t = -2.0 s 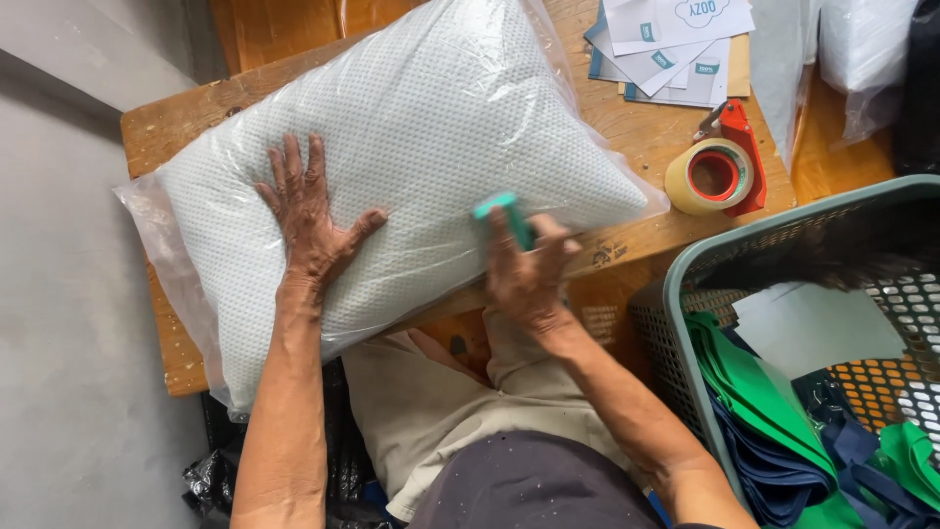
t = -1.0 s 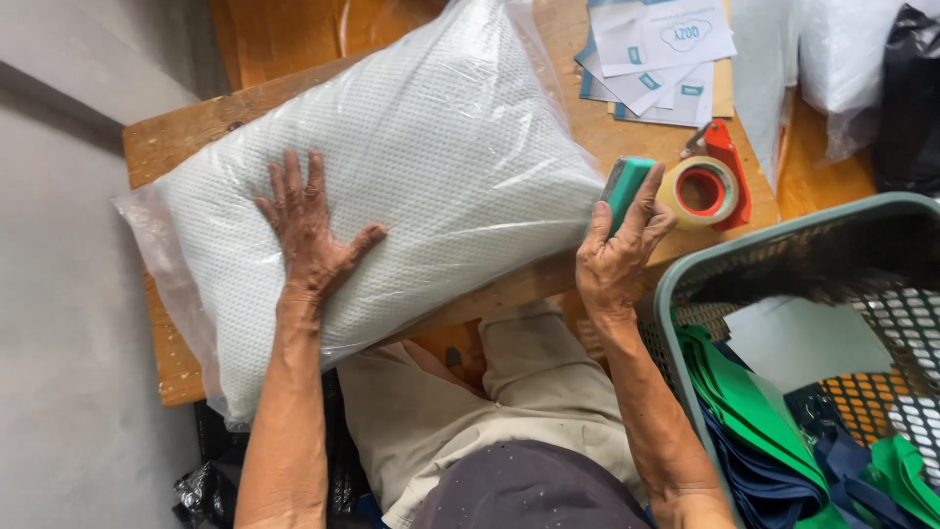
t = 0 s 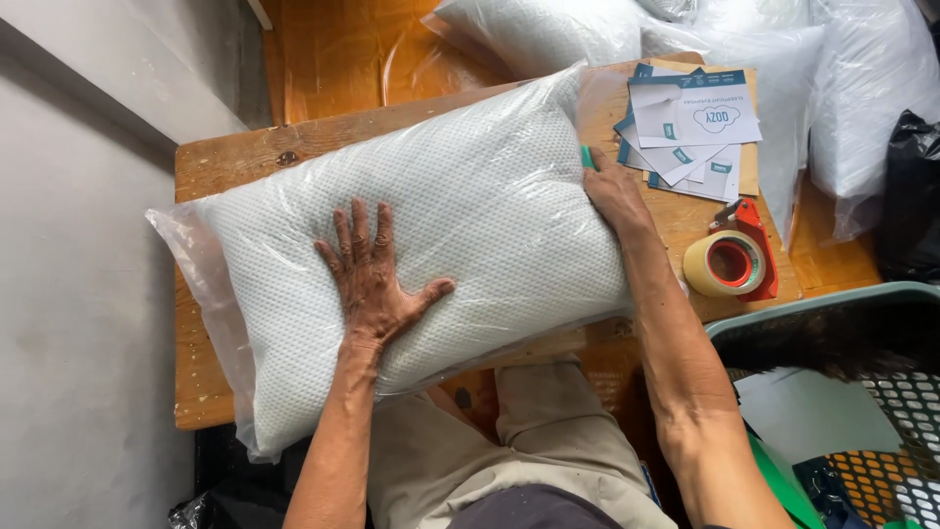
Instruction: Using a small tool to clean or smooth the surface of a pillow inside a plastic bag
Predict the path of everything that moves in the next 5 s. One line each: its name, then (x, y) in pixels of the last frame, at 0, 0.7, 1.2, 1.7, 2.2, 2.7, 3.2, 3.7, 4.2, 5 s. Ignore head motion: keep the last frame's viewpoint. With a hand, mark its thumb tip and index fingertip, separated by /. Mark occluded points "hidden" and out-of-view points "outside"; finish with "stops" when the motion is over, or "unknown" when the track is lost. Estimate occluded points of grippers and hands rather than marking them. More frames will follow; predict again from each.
teal cleaning brush: (587, 157) (448, 113) (572, 116) (391, 67) (402, 59) (414, 50) (575, 70) (612, 225) (596, 197) (392, 209)
white pillow in clear plastic bag: (414, 253) (420, 246) (408, 264) (411, 261) (413, 264) (413, 260) (424, 256) (423, 252) (416, 257) (432, 244)
left hand: (458, 284)/(384, 201) (453, 286)/(382, 206) (460, 286)/(389, 205) (461, 292)/(382, 211) (463, 295)/(383, 217) (460, 294)/(379, 219) (462, 294)/(385, 217) (462, 286)/(381, 215) (459, 291)/(377, 215) (417, 228)/(370, 182)
right hand: (580, 164)/(589, 140) (442, 147)/(419, 116) (562, 131)/(583, 102) (402, 90)/(405, 55) (517, 95)/(531, 97) (439, 68)/(430, 25) (558, 92)/(551, 58) (622, 231)/(602, 232) (590, 232)/(609, 166) (468, 170)/(462, 142)

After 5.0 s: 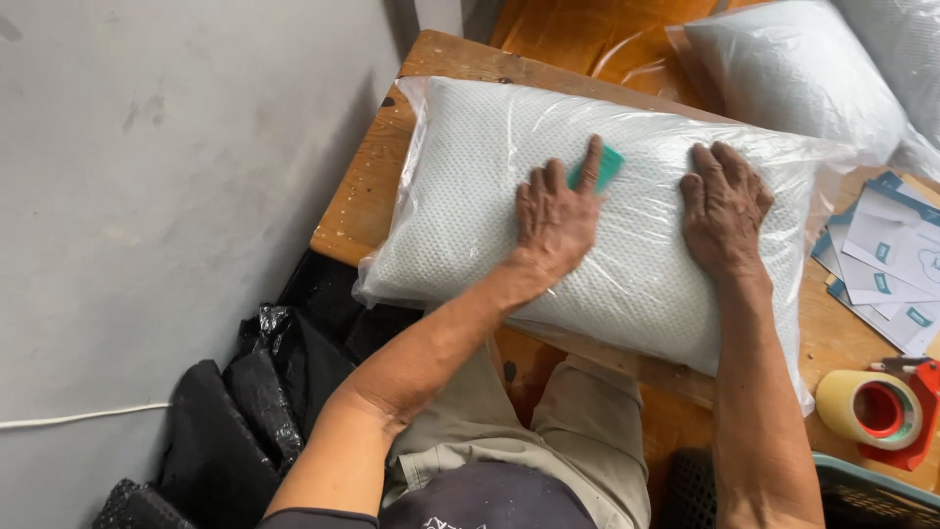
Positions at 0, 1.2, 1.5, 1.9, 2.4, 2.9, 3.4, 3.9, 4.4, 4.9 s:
teal cleaning brush: (598, 169) (439, 168) (424, 165) (565, 234) (396, 208) (491, 232) (508, 253) (381, 239) (619, 316) (348, 259)
left hand: (602, 198)/(601, 134) (470, 193)/(458, 132) (442, 197)/(411, 161) (552, 258)/(570, 221) (425, 233)/(394, 203) (508, 260)/(497, 226) (507, 284)/(465, 252) (416, 258)/(383, 226) (596, 322)/(582, 299) (378, 269)/(335, 251)
right hand: (686, 173)/(692, 146) (693, 188)/(700, 156) stops

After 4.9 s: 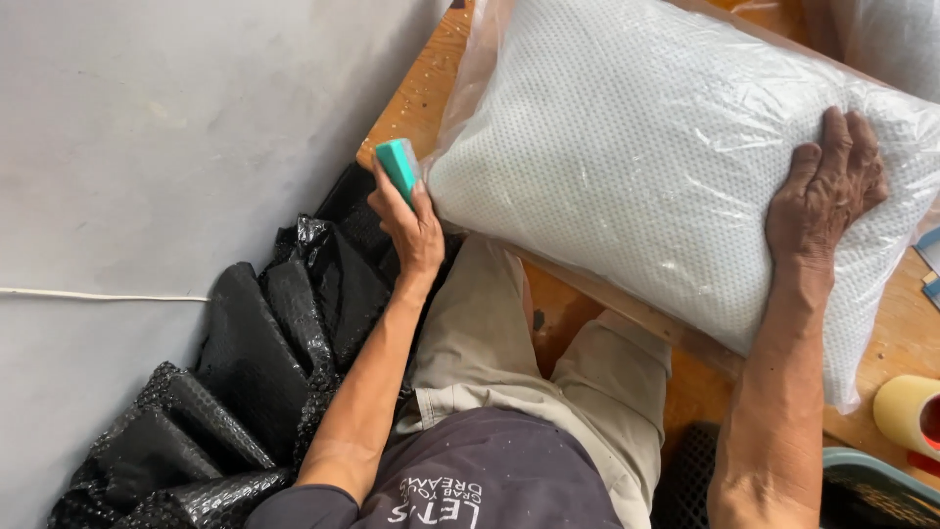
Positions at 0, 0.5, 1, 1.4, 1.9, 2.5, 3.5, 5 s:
teal cleaning brush: (398, 169) (597, 244) (489, 91) (753, 103) (489, 9) outside outside (532, 10)
white pillow in clear plastic bag: (676, 165) (669, 152) (685, 155) (673, 155) (681, 163) (687, 165) (689, 168) (678, 185)
left hand: (428, 184)/(386, 158) (605, 264)/(585, 232) (500, 116)/(457, 72) (736, 131)/(762, 79) (512, 41)/(493, 16) (642, 36)/outside (626, 4)/outside (522, 22)/(519, 1)
right hand: (816, 141)/(838, 104) (818, 145)/(838, 105) (816, 144)/(843, 108) (822, 150)/(845, 111) (814, 150)/(843, 111) (813, 149)/(843, 109) (809, 154)/(839, 113) (806, 160)/(833, 120)

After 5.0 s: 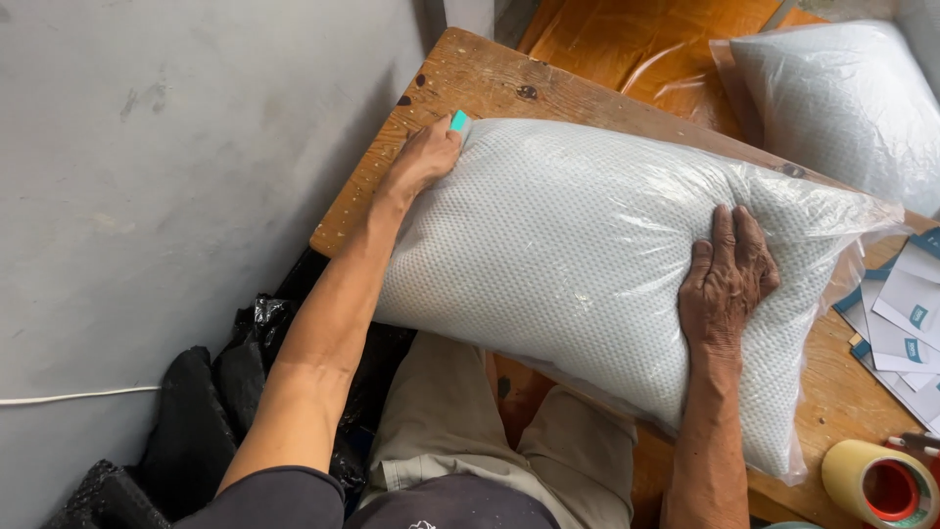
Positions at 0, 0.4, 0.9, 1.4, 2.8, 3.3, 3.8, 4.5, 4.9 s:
teal cleaning brush: (458, 122) (371, 235) (453, 255) (387, 163) (420, 165) (361, 341) (421, 241) (686, 185) (479, 80)
white pillow in clear plastic bag: (602, 267) (597, 262) (530, 257) (525, 231) (574, 253) (587, 252) (603, 254) (589, 257) (620, 260)
left hand: (448, 133)/(449, 114) (370, 254)/(376, 255) (462, 280)/(436, 244) (486, 303)/(426, 250) (428, 334)/(427, 300) (474, 178)/(450, 174) (431, 230)/(423, 245) (481, 224)/(431, 160) (538, 292)/(473, 212)
right hand: (705, 246)/(721, 211) (708, 243)/(724, 210) (473, 263)/(444, 210) (405, 180)/(394, 152) (420, 197)/(432, 169) (377, 342)/(390, 326) (427, 275)/(439, 230) (682, 222)/(723, 183) (479, 108)/(466, 79)

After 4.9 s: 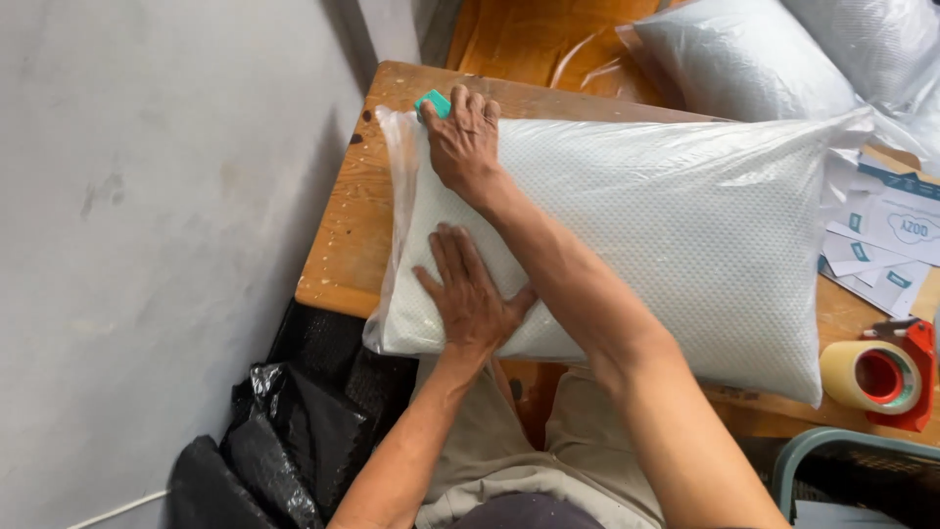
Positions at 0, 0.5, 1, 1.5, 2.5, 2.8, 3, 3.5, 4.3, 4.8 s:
teal cleaning brush: (433, 106) (743, 130) (424, 217) (825, 191) outside (796, 163) (781, 321) (767, 387) (540, 473) outside
white pillow in clear plastic bag: (609, 240) (599, 248) (613, 248) (607, 247) (649, 242) (633, 245) (633, 234) (630, 246) (646, 243) (646, 241)
left hand: (541, 289)/(462, 230) (545, 281)/(458, 230) (490, 336)/(408, 244) (535, 276)/(482, 211) (669, 264)/(657, 172) (676, 299)/(677, 208) (679, 296)/(682, 207) (638, 215)/(642, 193) (632, 216)/(633, 185) (625, 232)/(631, 183)
right hand: (439, 132)/(421, 108) (741, 140)/(731, 145) (458, 233)/(456, 193) (789, 213)/(811, 189) outside (808, 177)/(796, 175) (785, 327)/(770, 310) (717, 403)/(768, 373) (589, 477)/(545, 452) (925, 246)/outside

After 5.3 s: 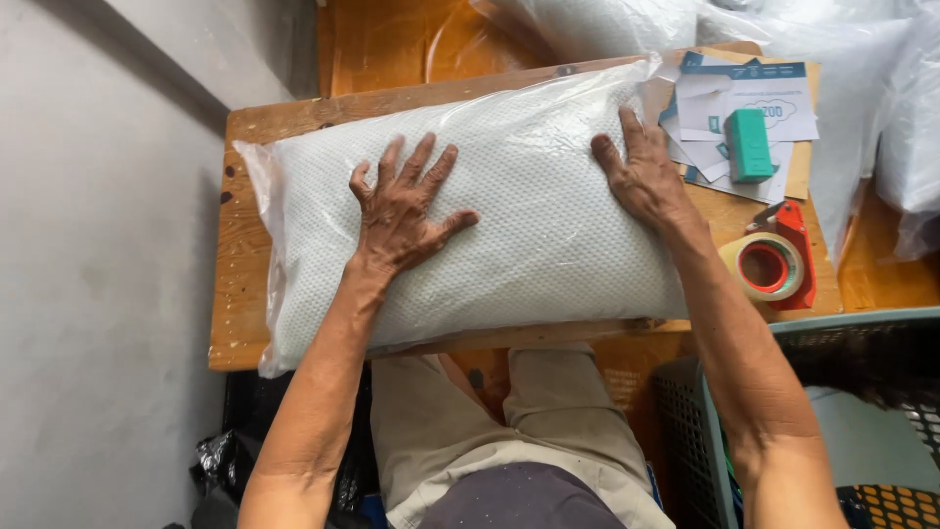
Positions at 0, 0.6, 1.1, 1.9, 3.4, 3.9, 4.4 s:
white pillow in clear plastic bag: (473, 220) (459, 210) (456, 216) (462, 225) (456, 226) (467, 220) (513, 233)
left hand: (473, 215)/(454, 154) (427, 153)/(399, 106) (448, 158)/(405, 109) (471, 219)/(443, 160) (435, 239)/(382, 168) (445, 246)/(398, 187) (479, 256)/(437, 204)
right hand: (609, 125)/(632, 103) (506, 137)/(534, 79) (508, 148)/(531, 113) (467, 205)/(486, 145) (531, 209)/(563, 148) (534, 229)/(578, 167) (583, 285)/(631, 237)

